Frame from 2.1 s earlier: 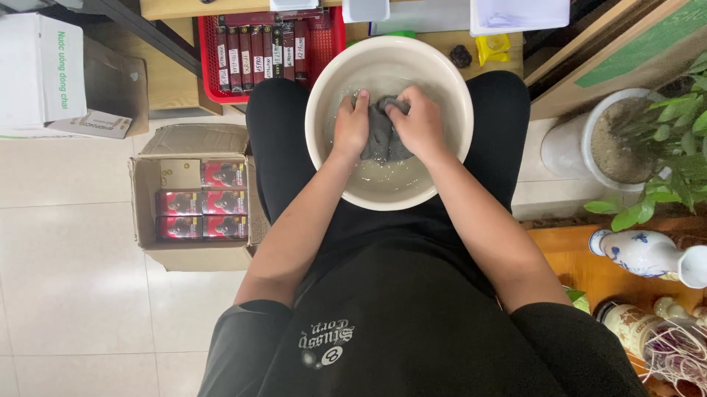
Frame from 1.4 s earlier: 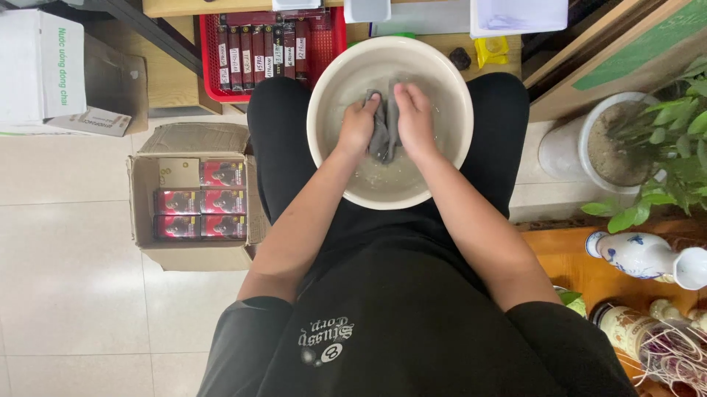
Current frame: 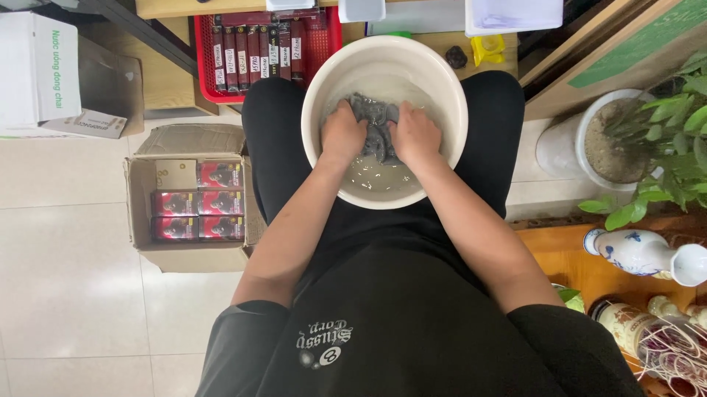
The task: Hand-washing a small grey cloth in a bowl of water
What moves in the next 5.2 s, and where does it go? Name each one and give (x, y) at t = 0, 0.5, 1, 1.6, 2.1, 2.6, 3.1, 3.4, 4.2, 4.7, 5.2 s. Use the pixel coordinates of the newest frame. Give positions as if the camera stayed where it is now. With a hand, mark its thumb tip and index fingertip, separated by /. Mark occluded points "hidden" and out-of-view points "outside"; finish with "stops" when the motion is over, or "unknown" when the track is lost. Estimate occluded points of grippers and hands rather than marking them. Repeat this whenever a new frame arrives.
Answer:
small grey cloth: (376, 126) (382, 122) (374, 119) (377, 128) (377, 124) (373, 125) (375, 133) (395, 125) (366, 125) (383, 124) (376, 143)
left hand: (363, 120)/(350, 115) (372, 102)/(379, 114) (366, 93)/(378, 105) (373, 101)/(356, 104) (380, 101)/(380, 109) (376, 90)/(383, 110) (374, 93)/(378, 111) (379, 101)/(380, 112) (361, 109)/(343, 106) (359, 127)/(347, 118) (371, 100)/(383, 108)
right hand: (389, 122)/(402, 118) (394, 85)/(386, 92) (377, 98)/(374, 117) (389, 96)/(401, 103) (393, 90)/(392, 103) (379, 100)/(372, 114) (383, 104)/(377, 120) (417, 59)/(435, 94) (383, 114)/(376, 107) (402, 105)/(413, 107) (373, 97)/(380, 111)

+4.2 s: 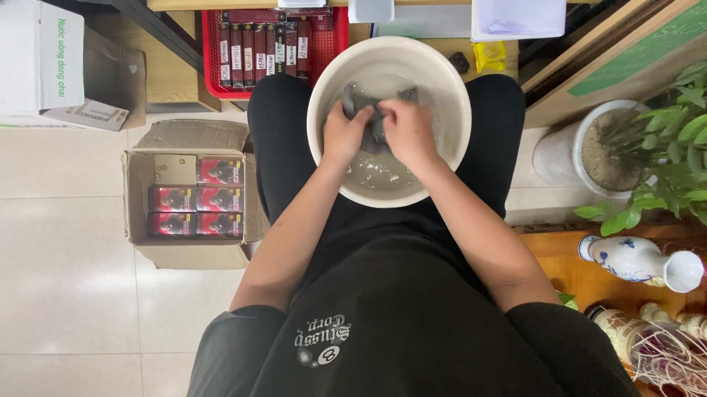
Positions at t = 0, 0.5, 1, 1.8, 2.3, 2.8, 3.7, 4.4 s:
small grey cloth: (373, 124) (388, 125) (382, 142) (377, 139) (384, 138) (384, 129) (381, 144) (384, 118)
left hand: (369, 108)/(350, 105) (365, 127)/(353, 118) (380, 99)/(389, 108) (373, 88)/(383, 102) (367, 130)/(352, 121) (383, 96)/(387, 108) (381, 100)/(394, 116) (368, 114)/(358, 112)
right hand: (391, 114)/(383, 107) (408, 106)/(419, 109) (380, 97)/(386, 111) (378, 106)/(380, 124) (396, 129)/(408, 120) (396, 89)/(386, 104) (384, 95)/(382, 113) (399, 119)/(410, 107)

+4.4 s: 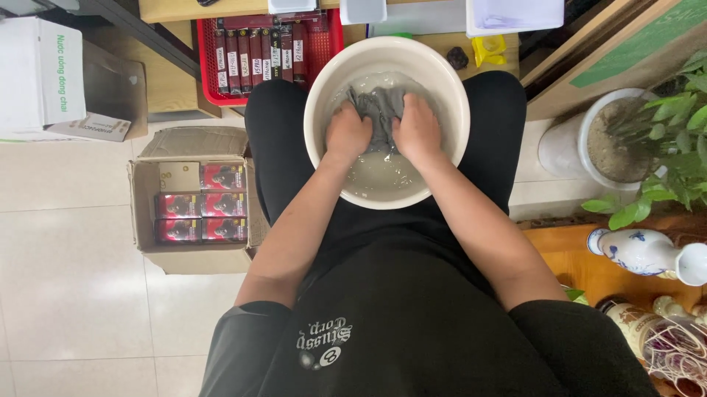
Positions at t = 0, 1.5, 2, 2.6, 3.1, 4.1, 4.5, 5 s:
small grey cloth: (380, 118) (376, 119) (374, 134) (381, 134) (375, 122) (380, 125) (382, 128) (377, 120)
left hand: (365, 115)/(354, 113) (369, 94)/(383, 112) (368, 84)/(375, 104) (367, 106)/(364, 117) (368, 96)/(378, 114) (371, 94)/(368, 108) (366, 126)/(360, 119) (377, 100)/(384, 109)
right hand: (395, 119)/(406, 106) (377, 106)/(373, 123) (379, 110)/(386, 127) (398, 109)/(399, 122) (375, 104)/(373, 122) (384, 107)/(396, 106) (399, 114)/(409, 109) (387, 98)/(383, 112)

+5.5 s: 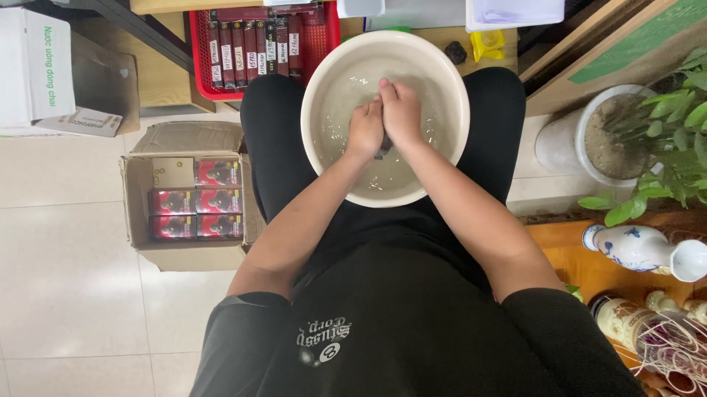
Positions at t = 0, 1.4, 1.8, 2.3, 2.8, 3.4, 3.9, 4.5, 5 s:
small grey cloth: (384, 141) (383, 130) (392, 120) (387, 127) (388, 129) (407, 99) (388, 110) (376, 113) (392, 121)
left hand: (377, 96)/(390, 111) (368, 149)/(365, 109) (372, 147)/(360, 104) (373, 143)/(363, 104) (387, 151)/(367, 93) (377, 118)/(382, 96) (366, 104)/(399, 89) (366, 88)/(381, 76) (368, 131)/(398, 86)
right hand: (381, 83)/(376, 96) (399, 127)/(405, 115) (400, 100)/(393, 85) (396, 112)/(390, 98) (397, 115)/(390, 101) (419, 76)/(421, 62) (415, 123)/(421, 107) (369, 104)/(367, 97) (378, 122)/(380, 117)

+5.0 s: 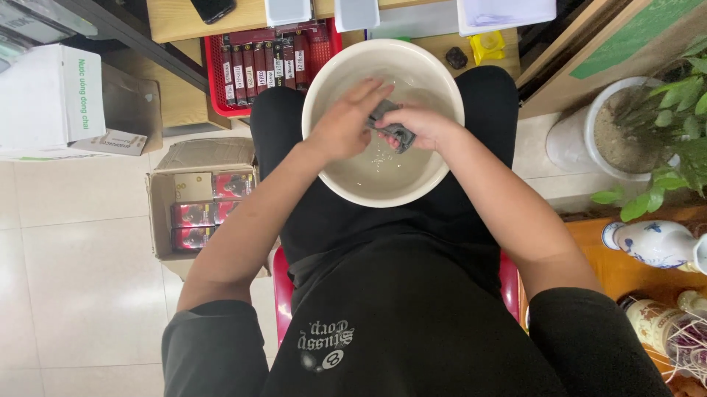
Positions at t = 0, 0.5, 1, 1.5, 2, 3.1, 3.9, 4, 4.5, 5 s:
small grey cloth: (390, 125) (384, 115) (379, 108) (384, 107) (406, 129) (373, 110) (399, 126) (418, 137) (387, 111) (359, 88)
left hand: (366, 135)/(392, 91) (366, 116)/(370, 114) (365, 118)/(372, 120) (375, 120)/(375, 121) (387, 125)/(402, 108) (383, 130)/(370, 122) (382, 136)/(399, 118) (384, 132)/(401, 114) (347, 99)/(355, 93) (372, 111)/(371, 109)
right hand: (376, 126)/(378, 122) (376, 140)/(389, 133) (388, 106)/(387, 102) (395, 111)/(396, 97) (387, 142)/(395, 137) (384, 92)/(384, 100) (388, 149)/(388, 141) (384, 163)/(392, 147) (372, 110)/(373, 108) (376, 80)/(374, 79)

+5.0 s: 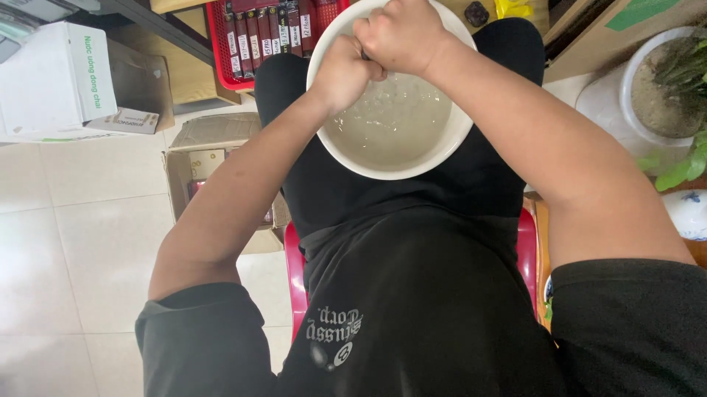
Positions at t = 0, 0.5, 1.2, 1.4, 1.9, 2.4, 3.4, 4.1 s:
small grey cloth: (366, 54) (382, 75) (401, 99) (392, 102) (373, 80) (355, 58) (365, 59) (374, 38)
left hand: (380, 79)/(378, 76) (388, 82)/(367, 88) (371, 126)/(396, 114) (390, 138)/(412, 136) (370, 77)/(375, 74) (369, 79)/(363, 77) (364, 26)/(358, 68) (365, 15)/(358, 68)
right hand: (385, 45)/(382, 43) (360, 34)/(390, 55) (401, 130)/(418, 123) (401, 130)/(405, 125) (369, 122)/(392, 109) (377, 44)/(378, 42) (371, 29)/(374, 33) (353, 15)/(376, 57)

